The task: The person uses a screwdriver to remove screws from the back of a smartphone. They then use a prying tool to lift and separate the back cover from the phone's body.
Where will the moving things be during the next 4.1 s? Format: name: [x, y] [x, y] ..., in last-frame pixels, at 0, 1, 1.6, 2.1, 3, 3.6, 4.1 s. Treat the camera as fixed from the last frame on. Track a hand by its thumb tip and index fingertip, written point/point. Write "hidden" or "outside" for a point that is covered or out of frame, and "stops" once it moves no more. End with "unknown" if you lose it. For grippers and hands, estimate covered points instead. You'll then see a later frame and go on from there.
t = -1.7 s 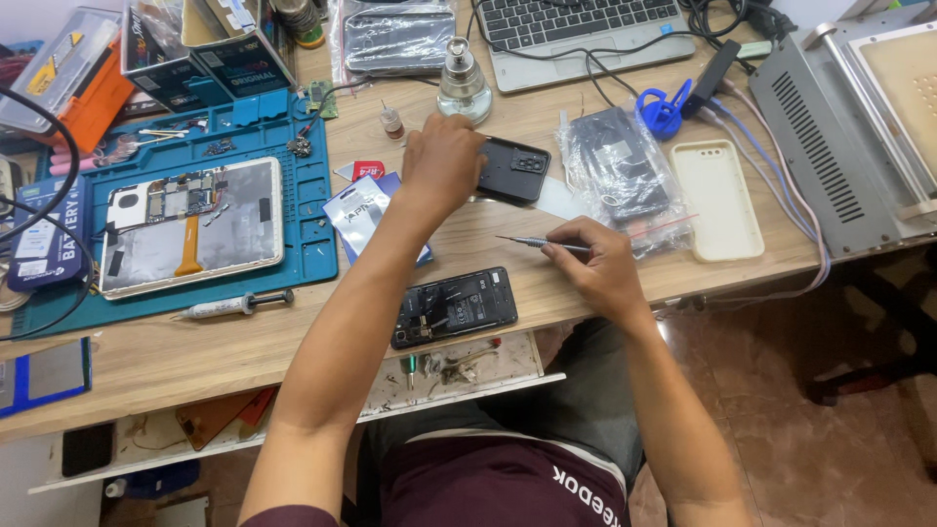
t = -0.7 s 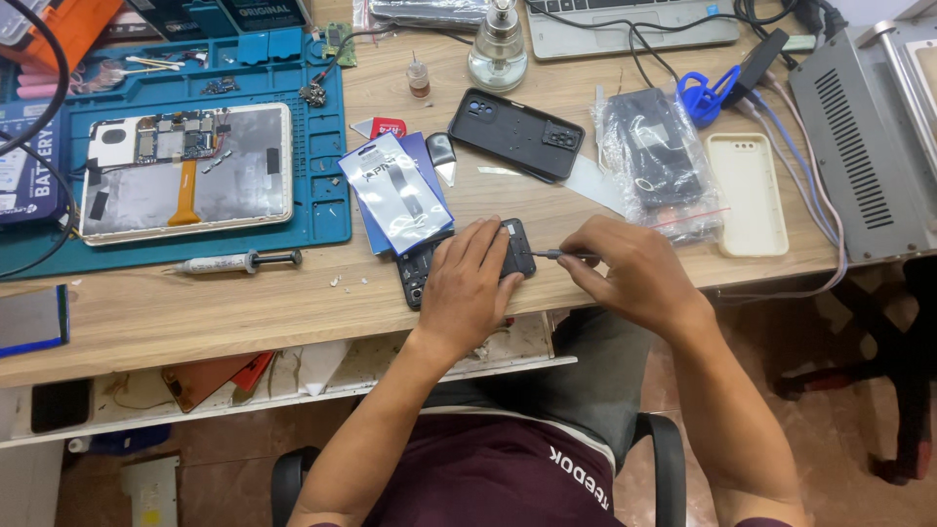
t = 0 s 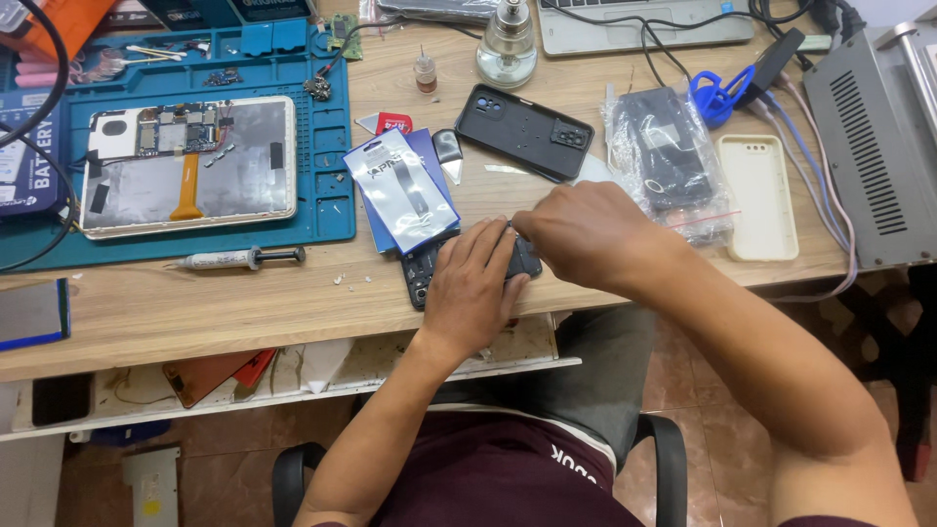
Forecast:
thin metal precision screwdriver: hidden hidden [526, 232] [528, 231] [531, 236] [553, 238] [554, 244]
left hand: [526, 276]/[511, 232] [540, 254]/[521, 213] [552, 268]/[513, 211] [555, 271]/[518, 207] [541, 275]/[521, 230] [541, 271]/[522, 231] [527, 255]/[521, 250]
right hand: [546, 243]/[548, 240] [539, 247]/[535, 227] [545, 236]/[537, 215] [548, 234]/[534, 204] [543, 243]/[529, 211] [552, 245]/[545, 220] [563, 247]/[562, 234]

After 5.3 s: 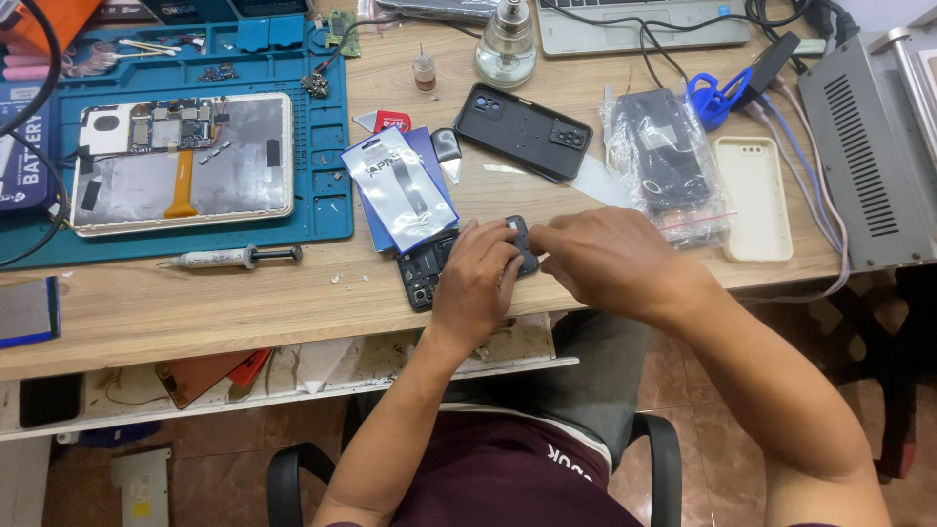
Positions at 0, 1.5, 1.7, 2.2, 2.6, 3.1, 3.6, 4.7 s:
thin metal precision screwdriver: [542, 259] [542, 264] [550, 259] [552, 263] [554, 261] [558, 261] [561, 264] [577, 260]
right hand: [555, 259]/[550, 249] [551, 259]/[536, 232] [549, 264]/[531, 228] [554, 266]/[539, 235] [559, 264]/[545, 236] [556, 268]/[546, 237] [552, 275]/[549, 240] [580, 266]/[574, 252]

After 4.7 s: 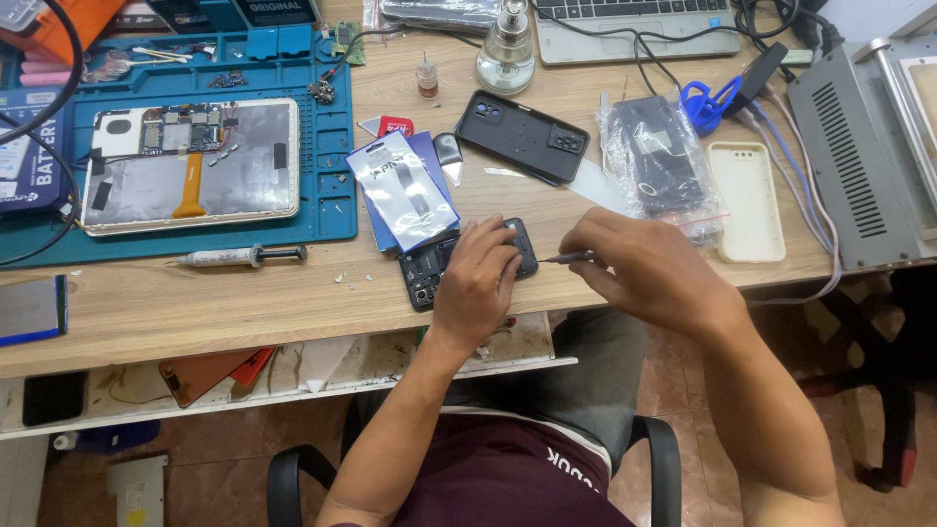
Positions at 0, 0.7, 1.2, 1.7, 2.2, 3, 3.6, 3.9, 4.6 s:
thin metal precision screwdriver: [574, 258] [610, 238] [611, 232] [576, 268] [565, 274] hidden hidden hidden hidden
left hand: [520, 255]/[519, 253] [538, 237]/[539, 222] [530, 129]/[531, 141] [509, 288]/[508, 254] [496, 284]/[501, 261] stops
right hand: [577, 263]/[572, 250] [611, 244]/[615, 232] [608, 233]/[615, 231] [575, 269]/[574, 261] [560, 276]/[562, 272] [535, 271]/[535, 258] [536, 266]/[535, 254] [538, 265]/[525, 246] [542, 270]/[521, 243]

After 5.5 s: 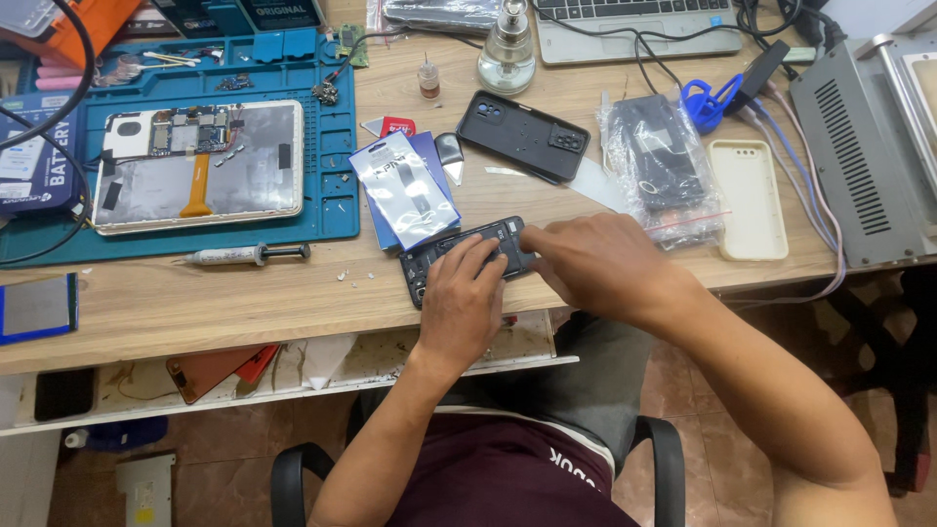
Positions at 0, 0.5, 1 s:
thin metal precision screwdriver: hidden [545, 265] [586, 259]
left hand: [498, 282]/[505, 259] [499, 283]/[504, 259] [532, 273]/[527, 263]
right hand: [542, 266]/[530, 242] [552, 268]/[537, 247] [588, 267]/[585, 256]

